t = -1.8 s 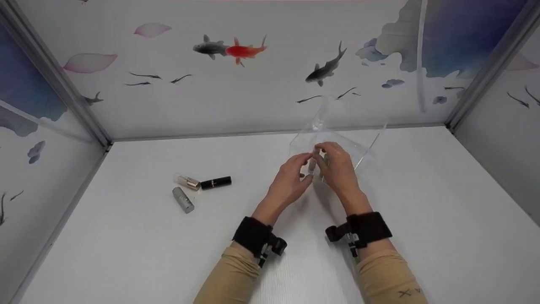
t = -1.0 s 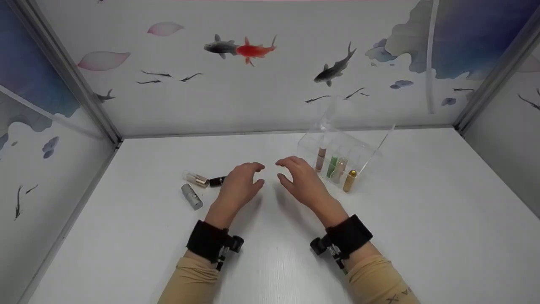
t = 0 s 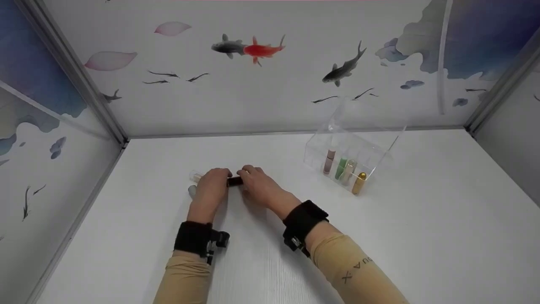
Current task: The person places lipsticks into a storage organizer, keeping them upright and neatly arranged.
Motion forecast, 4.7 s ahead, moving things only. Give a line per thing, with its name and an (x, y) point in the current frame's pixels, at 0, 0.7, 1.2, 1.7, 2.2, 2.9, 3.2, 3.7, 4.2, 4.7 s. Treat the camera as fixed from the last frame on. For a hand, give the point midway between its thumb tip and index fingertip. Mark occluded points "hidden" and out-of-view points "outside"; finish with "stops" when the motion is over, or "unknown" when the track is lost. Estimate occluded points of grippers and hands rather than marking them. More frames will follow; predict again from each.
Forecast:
black lipstick: (233, 182) (242, 183) (254, 176) (276, 159) (293, 154) (321, 144) (328, 141) (328, 142) (326, 147) (324, 153)
left hand: (234, 181) (243, 182) (257, 173) (270, 152) (289, 150) (317, 144) (324, 144) (327, 148) (328, 153) (327, 158)
right hand: (246, 181) (251, 184) (262, 180) (278, 164) (292, 156) (322, 137) (331, 135) (331, 134) (329, 139) (328, 143)

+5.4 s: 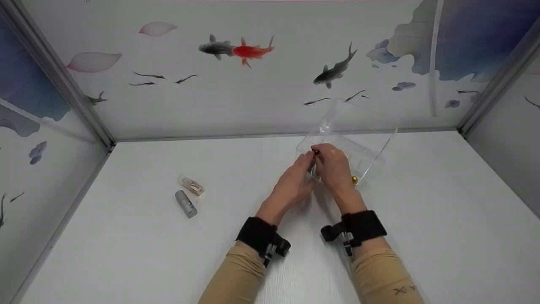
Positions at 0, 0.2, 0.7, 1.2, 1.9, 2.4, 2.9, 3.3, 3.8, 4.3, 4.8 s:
silver lipstick: (186, 203) (186, 203) (186, 203) (186, 203) (186, 203) (186, 203) (190, 205) (194, 205) (198, 206) (214, 199) (251, 194)
left hand: (315, 166) (315, 167) (313, 168) (313, 165) (291, 172) (247, 180) (196, 186) (191, 193) (198, 199) (213, 186) (244, 191)
right hand: (317, 152) (318, 153) (317, 152) (317, 153) (304, 160) (270, 191) (218, 214) (202, 215) (206, 211) (223, 203) (258, 193)

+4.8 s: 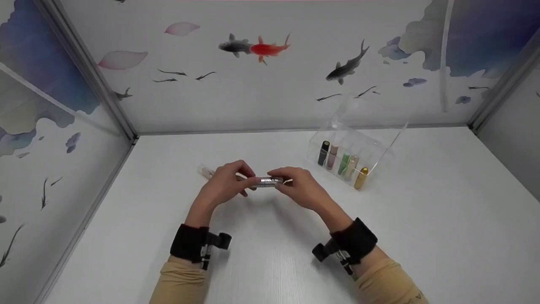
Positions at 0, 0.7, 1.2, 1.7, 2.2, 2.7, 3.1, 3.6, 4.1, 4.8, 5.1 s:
silver lipstick: (268, 182) (283, 173) (292, 164) (303, 155) (313, 147) (318, 138) (322, 134) (323, 135) (322, 140) (322, 143) (321, 145)
left hand: (261, 180) (282, 169) (293, 160) (303, 146) (313, 138) (317, 135) (322, 136) (324, 142) (323, 148) (322, 151) (321, 154)
right hand: (274, 182) (284, 176) (292, 164) (305, 149) (314, 140) (323, 132) (326, 130) (326, 130) (325, 136) (324, 138) (323, 140)

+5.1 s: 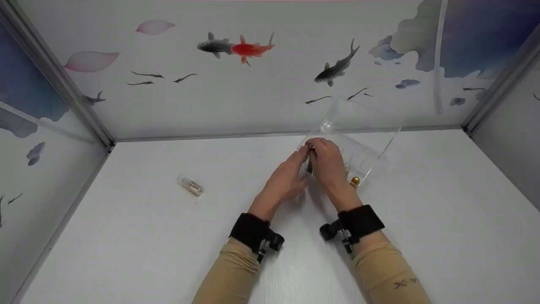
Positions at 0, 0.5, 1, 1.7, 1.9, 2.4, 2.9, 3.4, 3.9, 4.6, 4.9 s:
rose-gold lipstick with clear cap: (191, 185) (191, 185) (191, 185) (191, 185) (191, 185) (191, 185) (191, 185) (197, 189) (207, 190) (240, 173) (253, 171)
left hand: (309, 162) (308, 165) (307, 165) (291, 167) (277, 168) (237, 169) (199, 170) (196, 177) (207, 178) (238, 168) (252, 172)
right hand: (312, 147) (310, 149) (311, 149) (303, 151) (293, 155) (260, 177) (222, 189) (208, 195) (215, 192) (250, 174) (266, 170)

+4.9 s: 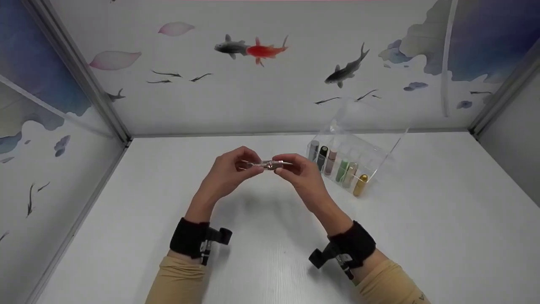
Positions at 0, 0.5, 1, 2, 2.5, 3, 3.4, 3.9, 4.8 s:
rose-gold lipstick with clear cap: (267, 165) (298, 159) (330, 157) (376, 147) (376, 156) (375, 162) (374, 167) (374, 168) hidden
left hand: (266, 167) (300, 164) (331, 153) (371, 151) (368, 156) (369, 161) (370, 164) (370, 168) (374, 171)
right hand: (278, 165) (309, 154) (335, 149) (379, 138) (376, 148) (376, 155) (376, 159) (373, 163) (372, 167)

